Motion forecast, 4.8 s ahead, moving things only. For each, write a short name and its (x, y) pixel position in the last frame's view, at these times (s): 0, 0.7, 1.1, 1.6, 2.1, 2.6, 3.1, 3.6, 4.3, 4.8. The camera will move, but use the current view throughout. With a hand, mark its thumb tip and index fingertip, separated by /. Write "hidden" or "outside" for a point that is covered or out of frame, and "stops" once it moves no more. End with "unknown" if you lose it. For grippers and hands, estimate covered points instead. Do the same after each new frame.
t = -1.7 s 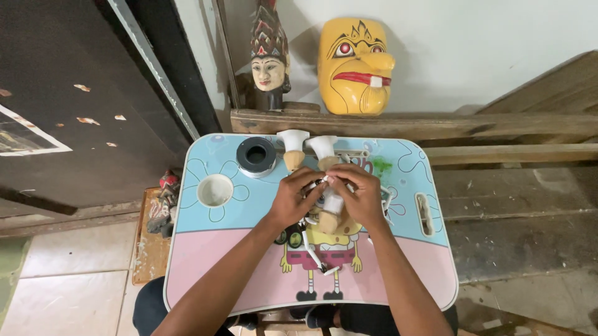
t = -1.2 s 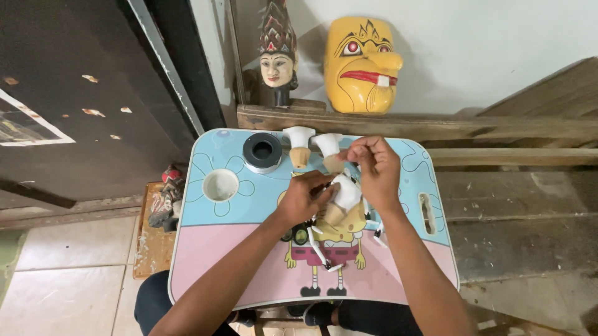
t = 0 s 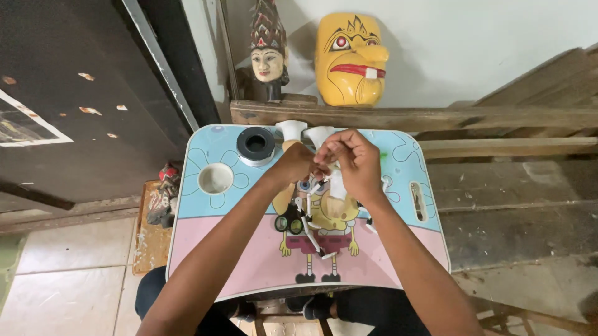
left hand: (325, 161)/(322, 173) (332, 181)/(325, 183) (329, 186)/(326, 187) (323, 186)/(325, 184) (324, 186)/(326, 186) (323, 188)/(323, 187) (324, 190)/(323, 187) (322, 184)/(321, 181) (334, 185)/(332, 180) (331, 182)/(331, 181)
right hand: (330, 142)/(326, 144) (347, 164)/(343, 161) (340, 175)/(338, 168) (332, 179)/(329, 176) (335, 178)/(332, 170) (333, 179)/(328, 170) (333, 182)/(327, 173) (331, 183)/(326, 163) (336, 179)/(347, 168) (339, 178)/(351, 171)

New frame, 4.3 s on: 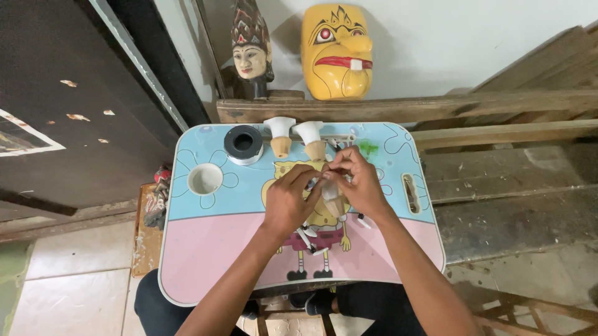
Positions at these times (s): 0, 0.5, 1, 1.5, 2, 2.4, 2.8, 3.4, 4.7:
left hand: (321, 180)/(320, 175) (318, 178)/(318, 176) (320, 178)/(320, 175) (322, 177)/(323, 175) (321, 180)/(322, 175) (317, 174)/(318, 172) (320, 177)/(321, 173) (320, 174)/(322, 173) (294, 155)/(296, 157)
right hand: (324, 174)/(334, 162) (327, 172)/(339, 165) (327, 170)/(343, 165) (327, 171)/(343, 169) (330, 169)/(346, 166) (330, 170)/(345, 165) (329, 169)/(345, 165) (327, 170)/(342, 166) (320, 180)/(312, 174)

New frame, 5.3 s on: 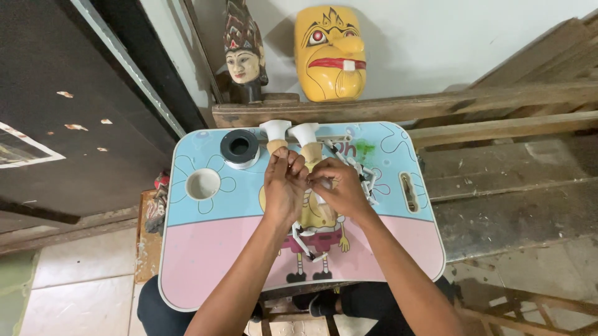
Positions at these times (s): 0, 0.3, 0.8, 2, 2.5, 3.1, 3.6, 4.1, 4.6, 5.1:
white and tan wooden puppet torso: (324, 202) (324, 202) (324, 202) (324, 202) (324, 202) (324, 202) (324, 202) (324, 202) (318, 184) (313, 182)
thin white jointed puppet arm: (302, 216) (302, 216) (302, 216) (292, 187) (289, 186) (293, 184) (293, 182) (296, 200) stops
left hand: (284, 153)/(284, 155) (283, 153)/(284, 154) (277, 157)/(278, 156) (261, 141)/(267, 141) (308, 165)/(311, 151) (305, 160)/(307, 157) (304, 160)/(307, 157) (301, 155)/(303, 152) (327, 176)/(317, 158) (320, 174)/(309, 162)
right hand: (312, 184)/(308, 180) (309, 189)/(311, 186) (312, 183)/(312, 185) (307, 162)/(302, 158) (314, 157)/(310, 155) (306, 161)/(312, 155) (310, 158)/(309, 154) (350, 144)/(347, 144) (336, 146)/(332, 140) (334, 148)/(331, 144)

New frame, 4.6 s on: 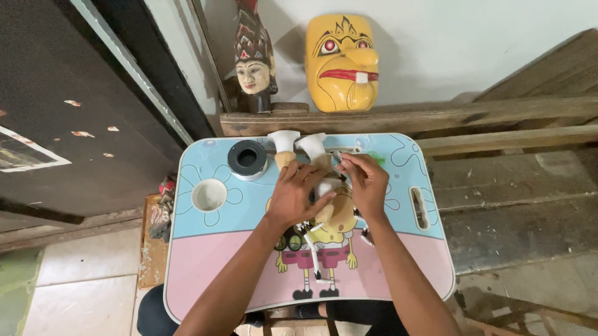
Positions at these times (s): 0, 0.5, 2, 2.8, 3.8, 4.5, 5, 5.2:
white and tan wooden puppet torso: (326, 199) (321, 196) (312, 180) stops
left hand: (336, 193)/(327, 173) (329, 190)/(318, 177) (315, 184)/(310, 172) (317, 184)/(312, 172) stops
right hand: (346, 161)/(342, 156) (344, 163)/(341, 159) (334, 170)/(334, 170) stops

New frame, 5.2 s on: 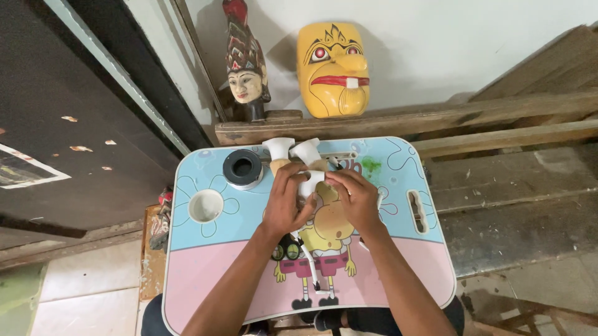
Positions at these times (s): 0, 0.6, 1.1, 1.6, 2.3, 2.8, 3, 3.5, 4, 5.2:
left hand: (314, 193)/(309, 181) (316, 194)/(310, 177) (316, 194)/(310, 178) (315, 194)/(309, 180) (321, 193)/(312, 177) (321, 195)/(312, 177) (323, 196)/(316, 179) (321, 192)/(314, 184) (316, 186)/(313, 185) (310, 181)/(311, 181)

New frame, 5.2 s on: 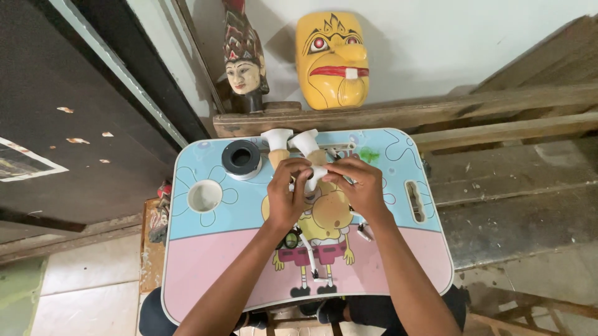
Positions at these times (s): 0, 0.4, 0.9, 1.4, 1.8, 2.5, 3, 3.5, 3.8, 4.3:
right hand: (323, 177)/(323, 165) (315, 176)/(316, 171) (319, 172)/(319, 171) (319, 170)/(318, 167) (320, 170)/(315, 168) (321, 173)/(321, 175) (344, 169)/(342, 165) (339, 192)/(343, 190) (343, 192)/(344, 191) (344, 179)/(338, 178)

